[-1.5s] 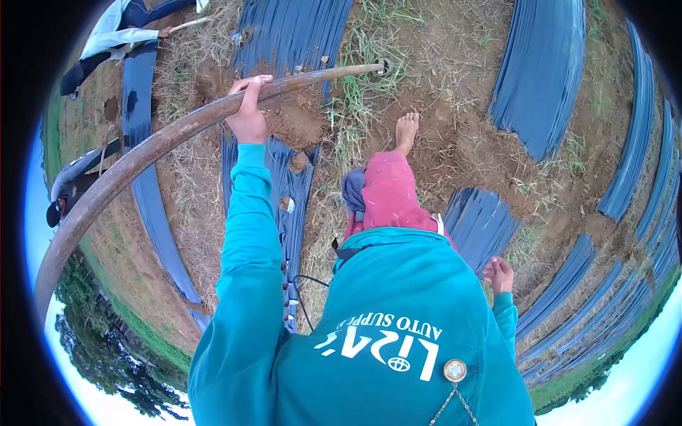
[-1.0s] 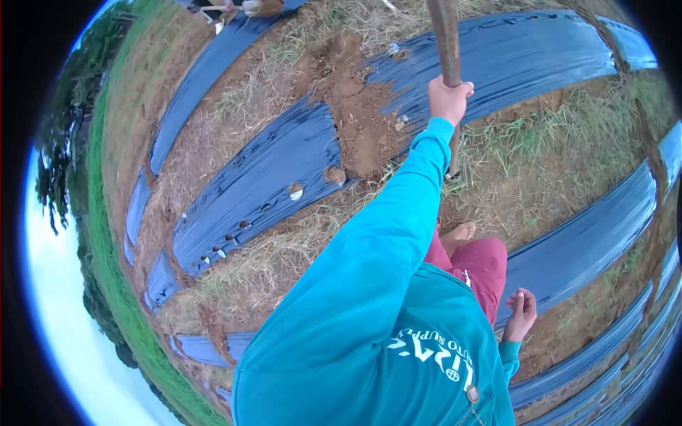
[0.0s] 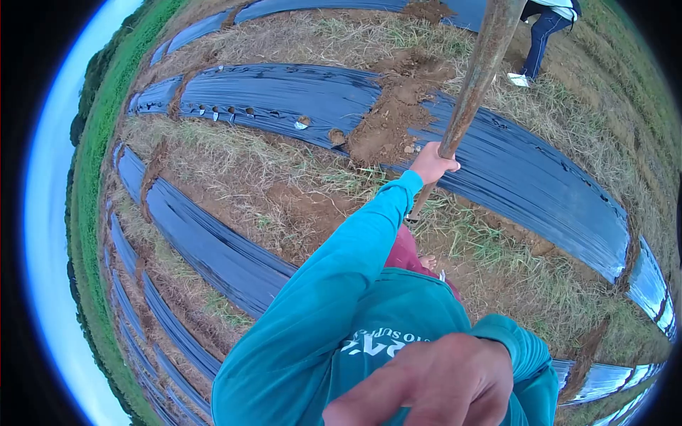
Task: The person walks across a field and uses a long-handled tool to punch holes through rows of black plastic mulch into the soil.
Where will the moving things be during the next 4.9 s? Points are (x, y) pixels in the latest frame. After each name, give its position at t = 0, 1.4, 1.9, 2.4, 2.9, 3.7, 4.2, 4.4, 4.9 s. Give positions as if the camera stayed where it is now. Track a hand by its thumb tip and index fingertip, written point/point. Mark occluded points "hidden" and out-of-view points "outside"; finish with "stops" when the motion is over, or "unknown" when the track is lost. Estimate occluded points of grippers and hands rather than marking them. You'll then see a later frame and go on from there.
long wooden pole with metal ring cutter: (456, 130) (416, 98) (414, 112) (400, 91) (408, 63) (429, 35) (482, 46) (495, 55) (506, 69)
left hand: (457, 166)/(451, 165) (407, 153)/(400, 152) (405, 160)/(398, 159) (437, 114)/(425, 128) outside (454, 53)/(444, 56) outside outside (522, 95)/(513, 95)
right hand: outside (272, 200)/(275, 228) (68, 221)/(53, 257) (550, 276)/(507, 267) (489, 299)/(487, 301) (468, 299)/(465, 300) (451, 303)/(447, 303) (461, 302)/(457, 302) (456, 319)/(452, 318)

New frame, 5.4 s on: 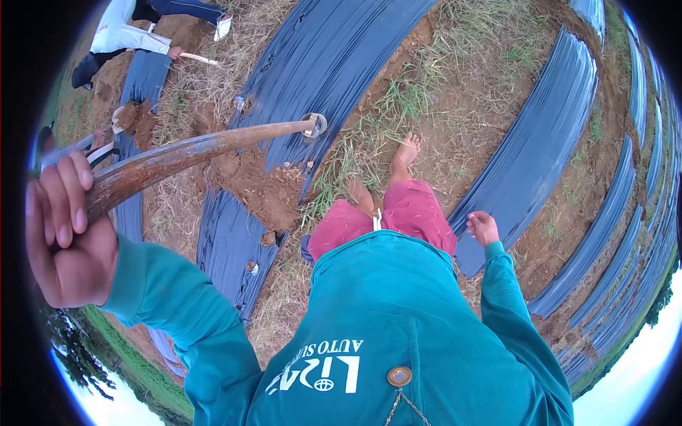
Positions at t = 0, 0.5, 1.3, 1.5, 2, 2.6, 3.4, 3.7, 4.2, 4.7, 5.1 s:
long wooden pole with metal ring cutter: (155, 165) (167, 73) outside outside outside outside hidden hidden hidden hidden hidden
right hand: (471, 215)/(469, 217) (482, 202)/(478, 205) (508, 206)/(505, 208) (517, 192)/(515, 195) (529, 145)/(525, 148) (541, 112)/(538, 116) (543, 77)/(540, 80) (546, 81)/(543, 85) (556, 75)/(553, 78) (565, 77)/(562, 81) (573, 67)/(571, 70)

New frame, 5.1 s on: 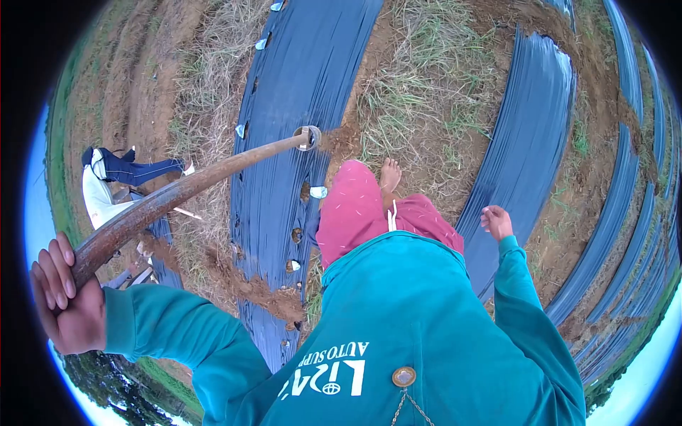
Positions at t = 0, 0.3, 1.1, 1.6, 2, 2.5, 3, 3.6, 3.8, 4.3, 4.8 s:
long wooden pole with metal ring cutter: (155, 204) (145, 154) outside outside hidden hidden hidden hidden hidden hidden hidden
right hand: (485, 210)/(483, 212) (480, 193)/(478, 196) (495, 134)/(493, 139) (496, 114)/(494, 119) (505, 93)/(503, 98) (513, 83)/(510, 88) (525, 93)/(523, 98) (533, 13)/(531, 17) (538, 25)/(537, 29) outside/(520, 1) outside

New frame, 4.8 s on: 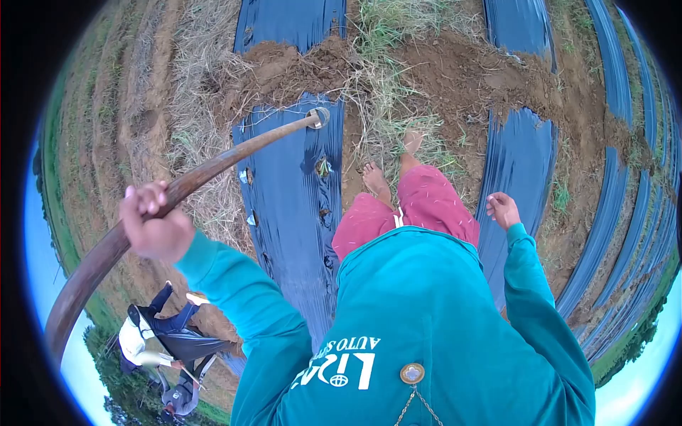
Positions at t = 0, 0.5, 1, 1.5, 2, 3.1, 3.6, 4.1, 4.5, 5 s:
long wooden pole with metal ring cutter: (192, 182) (215, 11) outside outside outside hidden hidden outside (573, 17) (574, 33)
right hand: (491, 198)/(488, 200) (519, 191)/(516, 194) (561, 88)/(558, 91) (544, 33)/(543, 35) outside unknown

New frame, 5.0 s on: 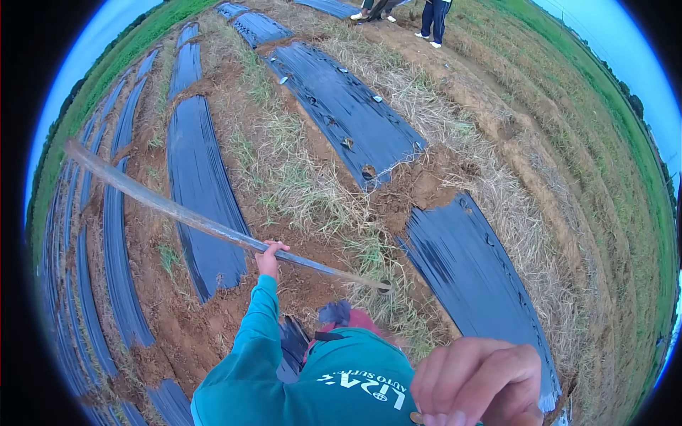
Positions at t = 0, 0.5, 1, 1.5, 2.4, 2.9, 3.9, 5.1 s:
long wooden pole with metal ring cutter: (234, 236) (238, 245) (239, 245) (239, 249) (238, 240) (261, 214) (530, 192) (555, 208)
left hand: (279, 246)/(277, 246) (278, 252)/(274, 252) (281, 253)/(277, 252) (279, 255)/(276, 255) (293, 251)/(293, 254) (321, 236)/(320, 239) (538, 200)/(523, 211) (581, 173)/(572, 170)

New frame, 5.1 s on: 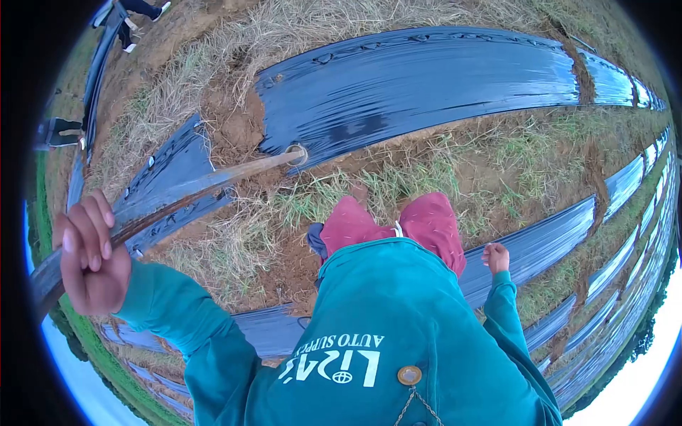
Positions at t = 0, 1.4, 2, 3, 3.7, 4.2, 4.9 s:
long wooden pole with metal ring cutter: (160, 202) (364, 43) (536, 44) (621, 85) (633, 86) (626, 68) (624, 72)
left hand: (69, 235)/(79, 263) (400, 31)/(383, 60) unknown
right hand: (489, 242)/(486, 246) (488, 264)/(484, 268) (488, 268)/(485, 270) (524, 263)/(520, 264) (565, 242)/(562, 243) (564, 222)/(562, 222) (576, 225)/(574, 227)

